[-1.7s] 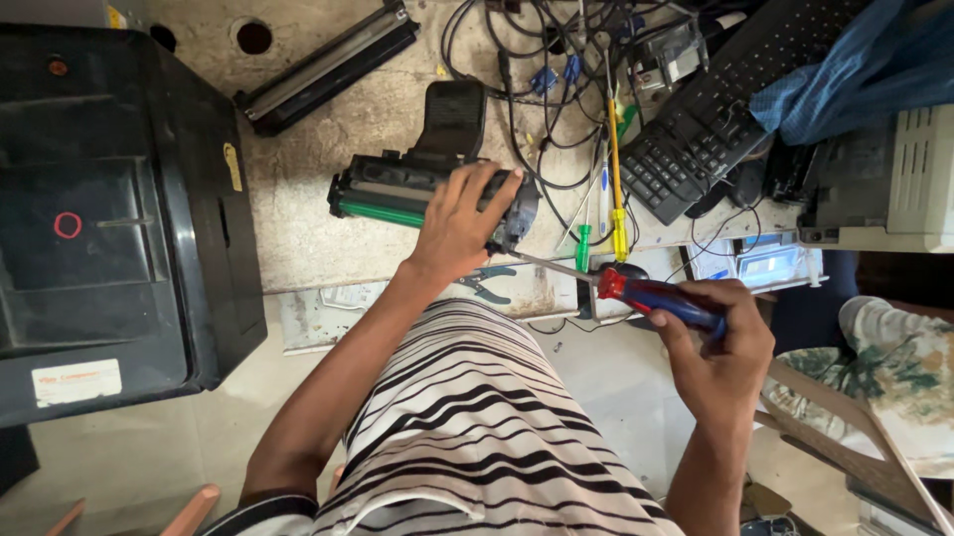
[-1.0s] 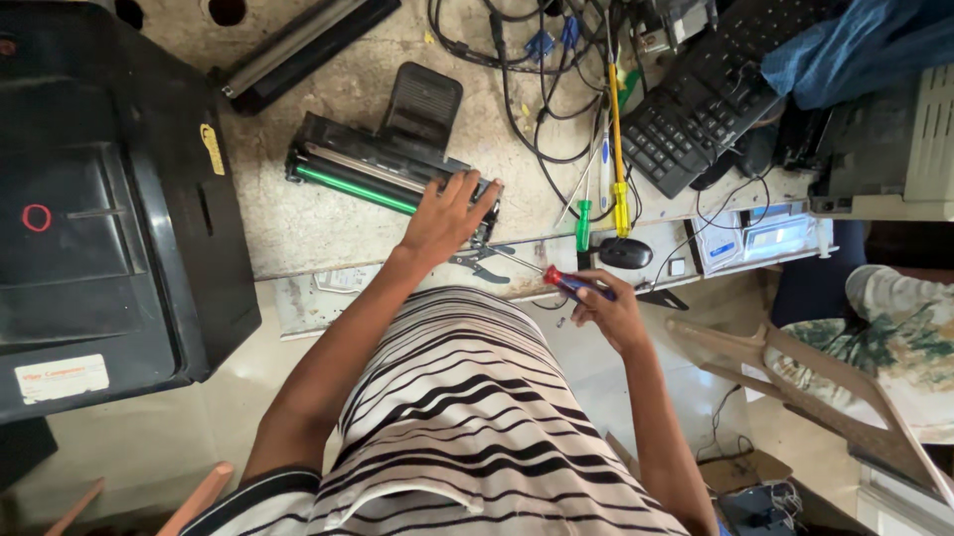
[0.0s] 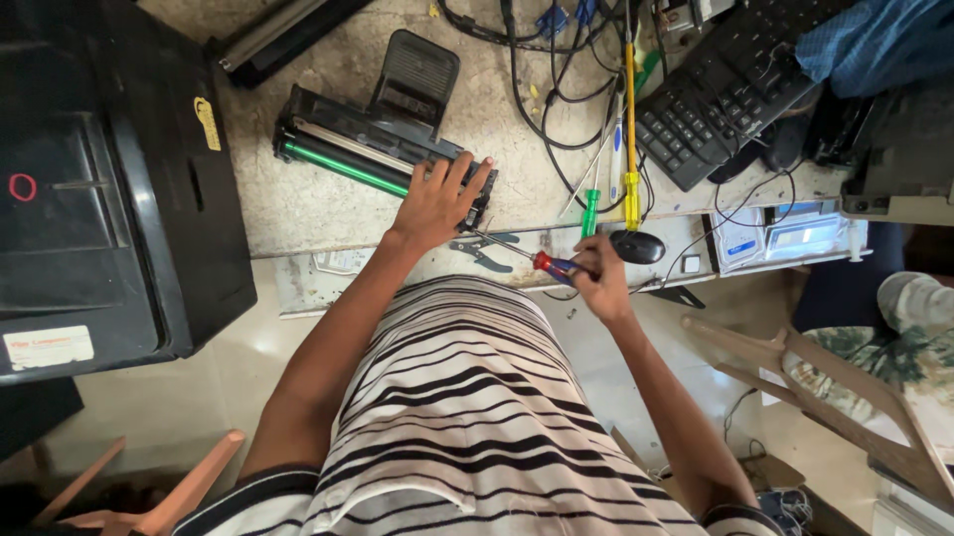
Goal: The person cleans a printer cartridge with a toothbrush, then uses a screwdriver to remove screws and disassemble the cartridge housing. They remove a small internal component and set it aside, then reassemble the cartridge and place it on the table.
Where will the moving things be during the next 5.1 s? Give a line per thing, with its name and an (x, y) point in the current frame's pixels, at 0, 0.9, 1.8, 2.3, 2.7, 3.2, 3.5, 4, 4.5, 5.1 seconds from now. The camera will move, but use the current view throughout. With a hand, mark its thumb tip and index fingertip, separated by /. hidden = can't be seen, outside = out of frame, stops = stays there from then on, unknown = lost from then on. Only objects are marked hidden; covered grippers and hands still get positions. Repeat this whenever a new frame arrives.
black toner cartridge with green drum: (382, 152) (384, 154) (385, 150) (381, 154) (371, 153) (390, 151) (479, 172) (425, 137) (439, 146) (397, 128)
red and blue screwdriver: (544, 262) (550, 255) (545, 267) (541, 268) (530, 268) (576, 272) (615, 271) (408, 203) (462, 244) (305, 210)
left hand: (453, 207)/(486, 161) (465, 230)/(484, 162) (460, 228)/(486, 161) (462, 236)/(486, 165) (465, 226)/(479, 162) (474, 215)/(490, 143) (551, 215)/(513, 113) (492, 158)/(420, 64) (508, 169)/(443, 75) (457, 150)/(380, 60)
right hand: (565, 268)/(573, 248) (592, 253)/(589, 250) (576, 279)/(563, 274) (553, 268)/(535, 273) (535, 287)/(534, 257) (595, 299)/(599, 269) (661, 282)/(742, 251) (533, 170)/(490, 171) (628, 264)/(574, 260) (411, 246)/(386, 269)

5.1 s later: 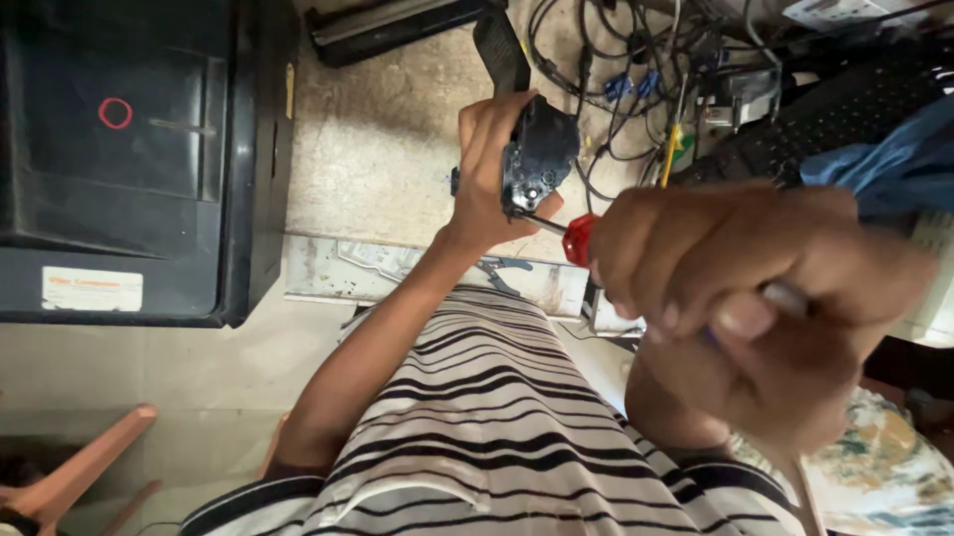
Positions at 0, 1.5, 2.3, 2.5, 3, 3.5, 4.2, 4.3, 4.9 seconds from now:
black toner cartridge with green drum: (522, 156) (525, 164) (532, 170) (535, 169) (530, 168) (541, 176) (526, 168) (528, 171) (536, 168)
red and blue screwdriver: (584, 241) (779, 247) (763, 233) (764, 232) (757, 196) (777, 218) (761, 220) (756, 213) (724, 197)
left hand: (570, 189)/(529, 94) (556, 205)/(538, 100) (558, 212)/(548, 110) (554, 213)/(551, 112) (562, 203)/(544, 105) (577, 247)/(578, 127) (559, 240)/(557, 112) (564, 240)/(560, 115) (568, 207)/(555, 105)
right hand: (690, 295)/(696, 315) (811, 292)/(845, 238) (798, 272)/(822, 230) (798, 271)/(821, 231) (770, 195)/(778, 173) (798, 198)/(811, 178) (781, 250)/(808, 229) (777, 248)/(805, 225) (756, 246)/(784, 218)

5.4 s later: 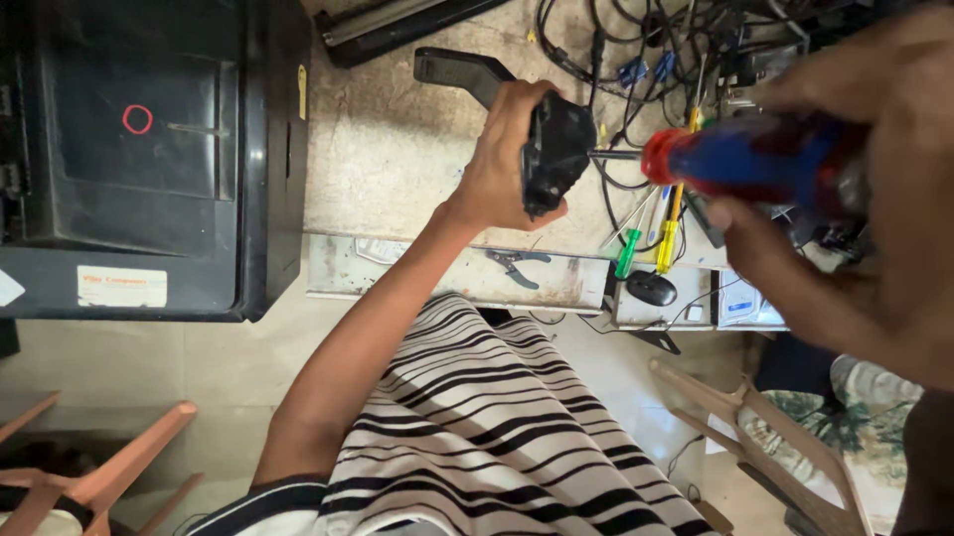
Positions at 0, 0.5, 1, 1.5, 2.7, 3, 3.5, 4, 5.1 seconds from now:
black toner cartridge with green drum: (546, 149) (528, 138) (529, 138) (552, 162) (520, 140) (527, 147) stops
red and blue screwdriver: (689, 158) (679, 125) (664, 117) (719, 144) (640, 149) (642, 120) (651, 146) (639, 129) (649, 151)
left hand: (566, 188)/(551, 89) (541, 170)/(521, 74) (544, 174)/(528, 75) (576, 201)/(563, 106) (536, 175)/(517, 85) stops
right hand: (722, 216)/(769, 101) (715, 157)/(750, 80) (658, 127)/(749, 57) (716, 163)/(759, 69) (689, 203)/(697, 112) (666, 187)/(727, 84) (640, 207)/(675, 55) (683, 211)/(695, 167) (655, 182)/(685, 68)

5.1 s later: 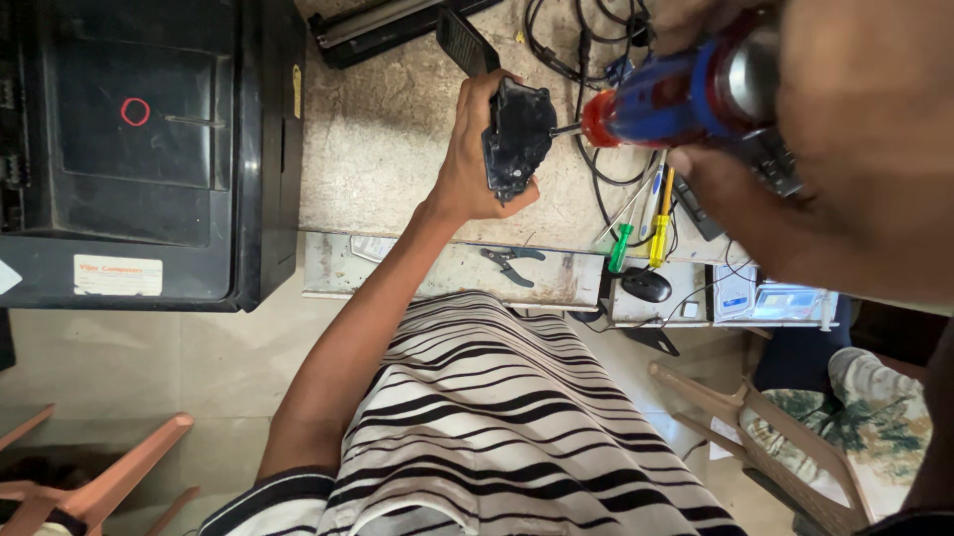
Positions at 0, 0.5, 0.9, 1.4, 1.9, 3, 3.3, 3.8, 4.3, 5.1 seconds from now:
red and blue screwdriver: (626, 115) (620, 116) (630, 103) (629, 117) (638, 108) (644, 108) (634, 119) (631, 118) (644, 99) (701, 68)
left hand: (530, 170)/(506, 76) (530, 171)/(505, 74) (532, 171)/(504, 75) (531, 170)/(505, 76) (531, 171)/(505, 75) (531, 169)/(505, 75) (530, 169)/(505, 76) (532, 171)/(504, 75) (541, 169)/(504, 66) (558, 197)/(491, 62)
right hand: (633, 145)/(656, 33) (694, 171)/(694, 88) (674, 163)/(725, 60) (609, 171)/(642, 36) (611, 165)/(655, 19) (646, 176)/(702, 11) (652, 200)/(704, 51) (652, 144)/(697, 39) (712, 146)/(745, 66) (774, 96)/(743, 89)

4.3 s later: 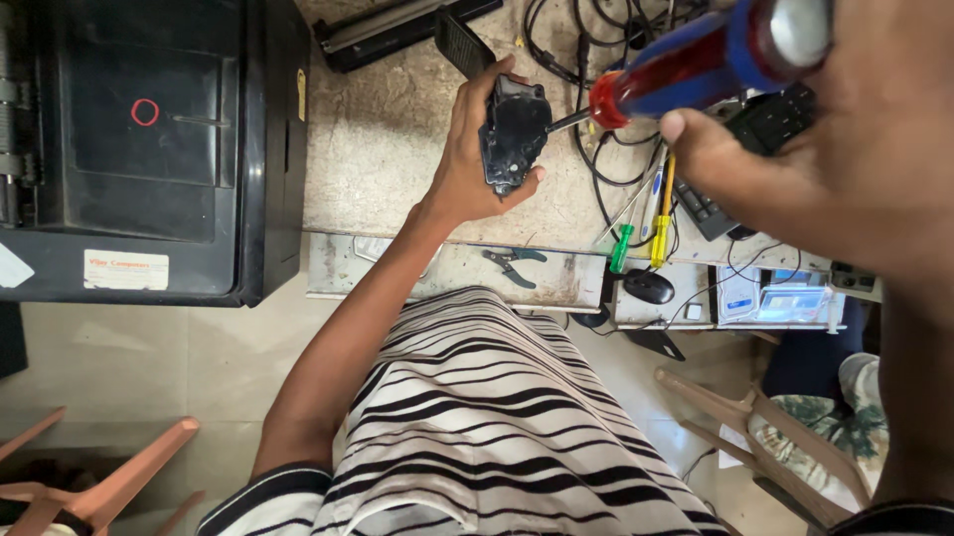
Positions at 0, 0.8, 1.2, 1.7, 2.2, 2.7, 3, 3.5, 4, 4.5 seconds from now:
black toner cartridge with green drum: (511, 131) (514, 132) (513, 133) (513, 133) (513, 133) (513, 133) (513, 133) (512, 134) (507, 132) (464, 117)
red and blue screwdriver: (634, 91) (697, 68) (715, 73) (716, 92) (760, 93) (665, 142) (615, 156) (591, 164) (549, 179) (554, 187)
small screw: hidden (554, 119) (550, 125) (543, 149) hidden hidden hidden hidden hidden (369, 163)
left hand: (539, 167)/(501, 66) (555, 194)/(487, 61) (537, 203)/(483, 125) (531, 159)/(522, 145) (369, 145)/(371, 130) (524, 205)/(444, 64) (563, 199)/(507, 66) (541, 179)/(503, 66) (554, 174)/(507, 67) (489, 149)/(457, 45)
right hand: (702, 137)/(729, 55) (768, 92)/(740, 88) (812, 98)/(781, 108) (822, 122)/(822, 113) (839, 121)/(846, 105) (736, 147)/(769, 69) (668, 156)/(756, 56) (627, 183)/(682, 100) (556, 223)/(616, 183) (596, 230)/(607, 159)

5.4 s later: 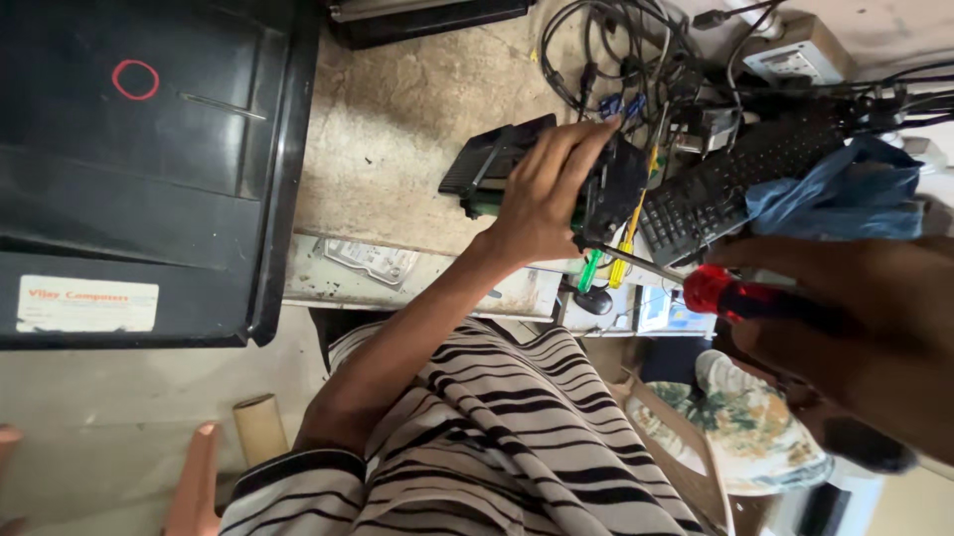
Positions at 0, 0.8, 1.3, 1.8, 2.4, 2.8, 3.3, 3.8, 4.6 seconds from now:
black toner cartridge with green drum: (563, 186) (516, 172) (544, 182) (548, 183) (558, 201) (566, 183) (601, 167) (626, 193) (639, 202)
red and blue screwdriver: (724, 295) (767, 345) (788, 340) (798, 335) (767, 329) (731, 298) (737, 278) (744, 298) (741, 296)
left hand: (593, 208)/(609, 119) (611, 267)/(601, 139) (605, 212)/(636, 134) (618, 206)/(641, 136) (647, 265)/(655, 171) (618, 238)/(626, 130) (586, 181)/(585, 93) (596, 203)/(610, 123) (618, 210)/(621, 133)
right hand: (744, 345)/(715, 292) (793, 384)/(761, 315) (820, 389)/(790, 310) (806, 377)/(794, 318) (781, 371)/(798, 336) (737, 343)/(770, 318) (744, 322)/(808, 279) (723, 343)/(796, 264) (723, 331)/(800, 268)

